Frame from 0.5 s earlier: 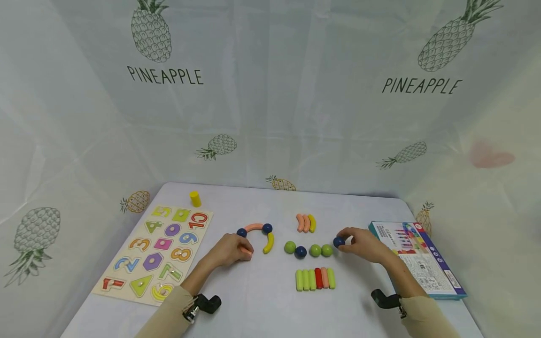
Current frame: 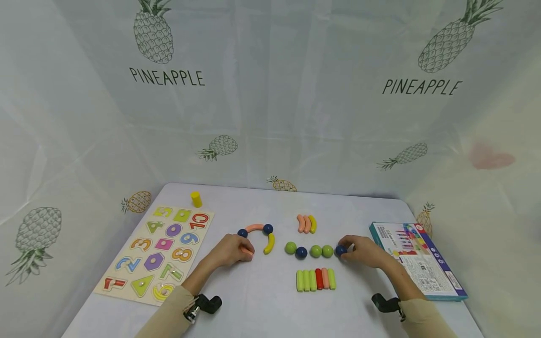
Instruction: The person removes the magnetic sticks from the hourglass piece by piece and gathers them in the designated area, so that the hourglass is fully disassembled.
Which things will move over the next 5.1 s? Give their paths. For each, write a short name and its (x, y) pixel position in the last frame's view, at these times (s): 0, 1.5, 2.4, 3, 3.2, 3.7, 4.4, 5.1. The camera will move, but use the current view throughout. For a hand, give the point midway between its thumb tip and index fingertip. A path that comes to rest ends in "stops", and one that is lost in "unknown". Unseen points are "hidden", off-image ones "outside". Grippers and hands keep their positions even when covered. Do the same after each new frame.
pink curved magnetic stick: (247, 252) (243, 249) (243, 248) (244, 248) (243, 251) (253, 236) (320, 209) (324, 222)
left hand: (253, 259) (245, 236) stops
right hand: (343, 256) (249, 257) (248, 259) (250, 260) (248, 261) (253, 238) (318, 214) (329, 229)

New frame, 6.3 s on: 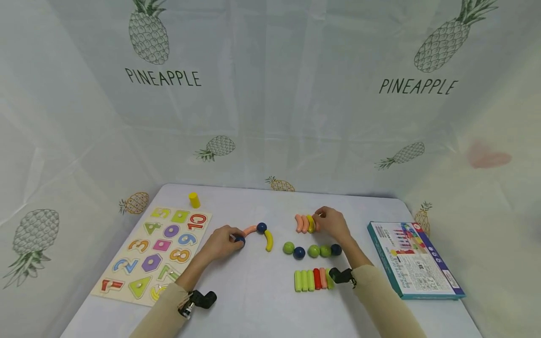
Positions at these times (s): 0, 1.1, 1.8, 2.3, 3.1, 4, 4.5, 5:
dark blue magnetic ball: (240, 240) (252, 251) (255, 251) (276, 234) (276, 242) stops
pink curved magnetic stick: (249, 230) (247, 241) (246, 241) (240, 244) (238, 246) (243, 258) (245, 262) (250, 262)
dark blue magnetic ball: (261, 227) (256, 228) (254, 227) (244, 228) (238, 230) (238, 241) (238, 248) (241, 253)
yellow curved magnetic stick: (270, 240) (270, 230) (268, 228) (259, 227) (252, 227) (251, 234) (248, 237) (245, 239)
left hand: (244, 244) (249, 246) (250, 247) (244, 248) (242, 253) (241, 244) (243, 254) (244, 257)
right hand: (317, 219) (250, 258) (252, 257) (274, 237) (275, 247) (258, 249) (249, 269) (251, 269)

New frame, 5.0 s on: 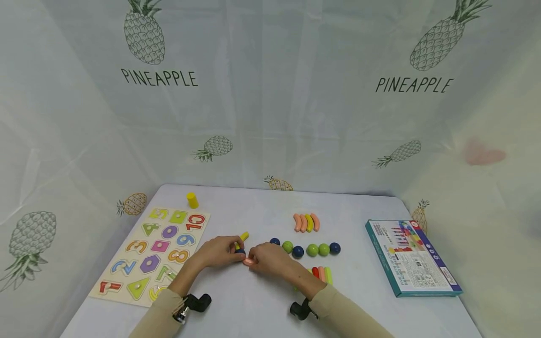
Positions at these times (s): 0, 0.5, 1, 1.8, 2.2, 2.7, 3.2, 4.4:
pink curved magnetic stick: (249, 262) (249, 266) (279, 231) (326, 221) stops
dark blue magnetic ball: (239, 253) (239, 251) (239, 251) (239, 251) (239, 251) (239, 251) (239, 252) (255, 260)
yellow curved magnetic stick: (243, 238) (241, 236) (240, 236) (241, 236) (241, 236) (242, 237) (255, 248) (267, 270)
left hand: (243, 257) (242, 256) (242, 255) (242, 254) (242, 255) (242, 256) (244, 259) (258, 265)
right hand: (250, 269) (249, 272) (276, 236) (328, 216) (327, 220) (326, 218) (314, 213) (264, 271)

